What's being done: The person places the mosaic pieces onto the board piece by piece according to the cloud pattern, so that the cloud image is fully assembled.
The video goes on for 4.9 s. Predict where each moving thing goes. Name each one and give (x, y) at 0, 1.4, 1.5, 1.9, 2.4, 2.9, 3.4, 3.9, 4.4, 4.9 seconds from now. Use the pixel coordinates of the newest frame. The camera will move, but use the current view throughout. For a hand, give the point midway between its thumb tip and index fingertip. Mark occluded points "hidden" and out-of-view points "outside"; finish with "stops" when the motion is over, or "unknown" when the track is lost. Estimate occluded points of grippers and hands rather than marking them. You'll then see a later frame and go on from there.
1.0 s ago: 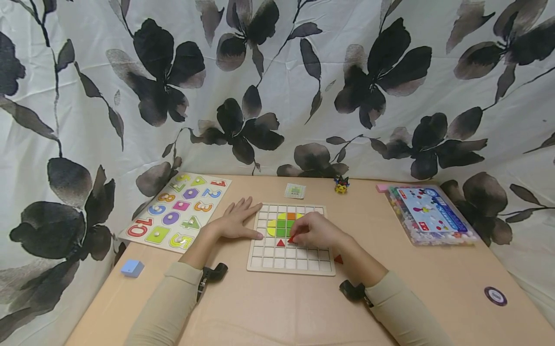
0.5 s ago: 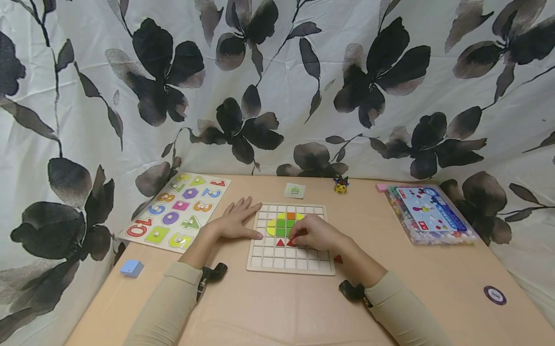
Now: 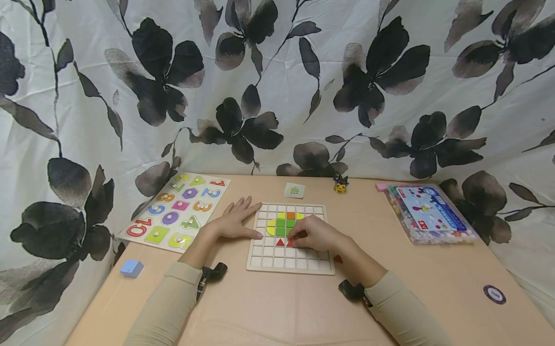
red triangle mosaic piece: (338, 259) (338, 259) (338, 259) (338, 259) (338, 259) (337, 258) (338, 251) (339, 245) (338, 242) (334, 235)
right hand: (288, 245) (312, 221) (317, 221) (330, 233) (338, 255) (339, 261) (338, 256) (339, 251) (338, 247) (334, 237)

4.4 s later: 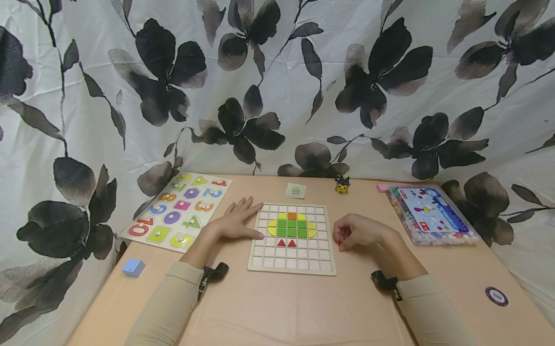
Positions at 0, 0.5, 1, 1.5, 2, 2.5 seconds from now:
red triangle mosaic piece: (339, 242) (336, 236) (321, 226) (308, 227) (303, 236) (302, 244)
right hand: (339, 247) (336, 238) (320, 227) (307, 230) (301, 238) (300, 247)

